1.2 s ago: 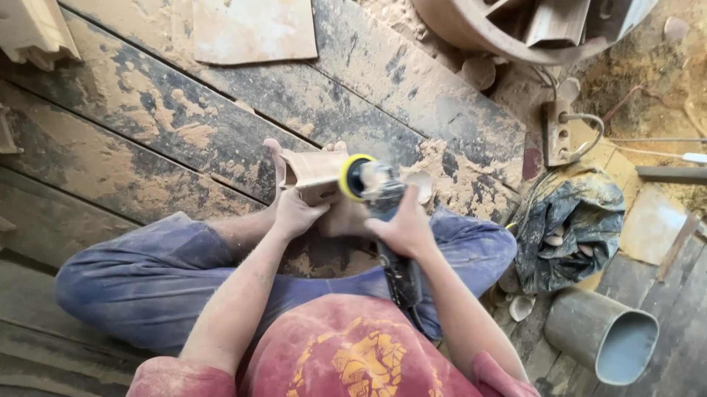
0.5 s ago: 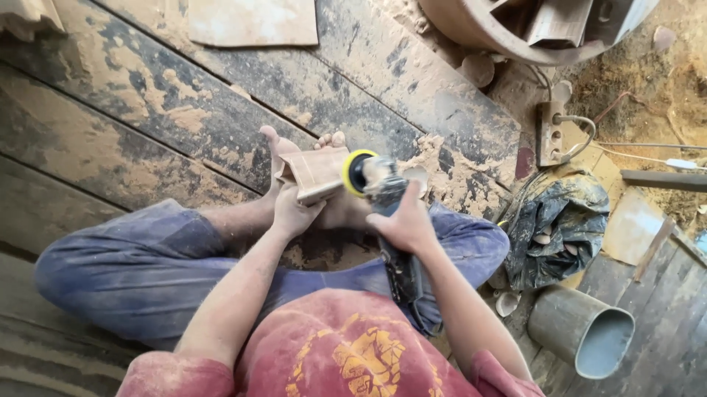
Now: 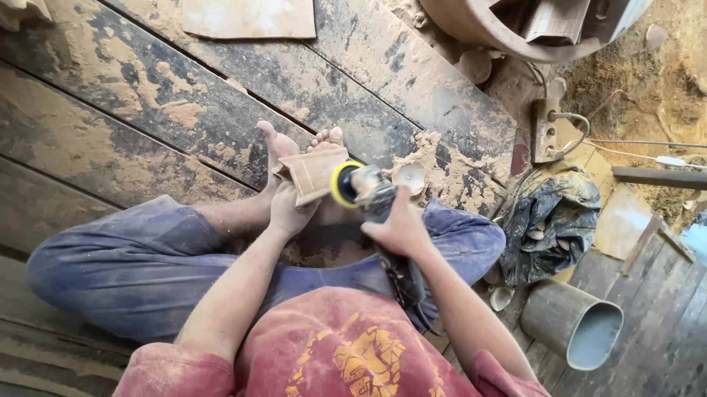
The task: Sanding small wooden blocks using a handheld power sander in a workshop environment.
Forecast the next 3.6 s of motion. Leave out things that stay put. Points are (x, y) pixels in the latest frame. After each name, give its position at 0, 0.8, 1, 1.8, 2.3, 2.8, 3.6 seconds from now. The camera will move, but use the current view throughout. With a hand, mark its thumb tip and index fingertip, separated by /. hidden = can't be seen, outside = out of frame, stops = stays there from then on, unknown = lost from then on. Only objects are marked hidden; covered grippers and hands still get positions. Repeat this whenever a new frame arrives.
carved wooden block: (314, 174) (318, 176) (313, 176) (300, 168) (310, 180) (287, 170) (433, 33)
power sander with yellow disc: (383, 221) (410, 218) (410, 222) (376, 195) (421, 208) (434, 218) (448, 215)
left hand: (324, 197)/(307, 193) (327, 200)/(311, 189) (300, 188)/(284, 161) (316, 195)/(303, 178) (307, 207)/(301, 203) (283, 205)/(251, 162) (428, 12)/(426, 7)
right hand: (362, 227)/(392, 195) (387, 215)/(420, 192) (391, 224)/(425, 201) (355, 203)/(387, 165) (406, 207)/(441, 186) (419, 213)/(456, 193) (434, 219)/(468, 205)

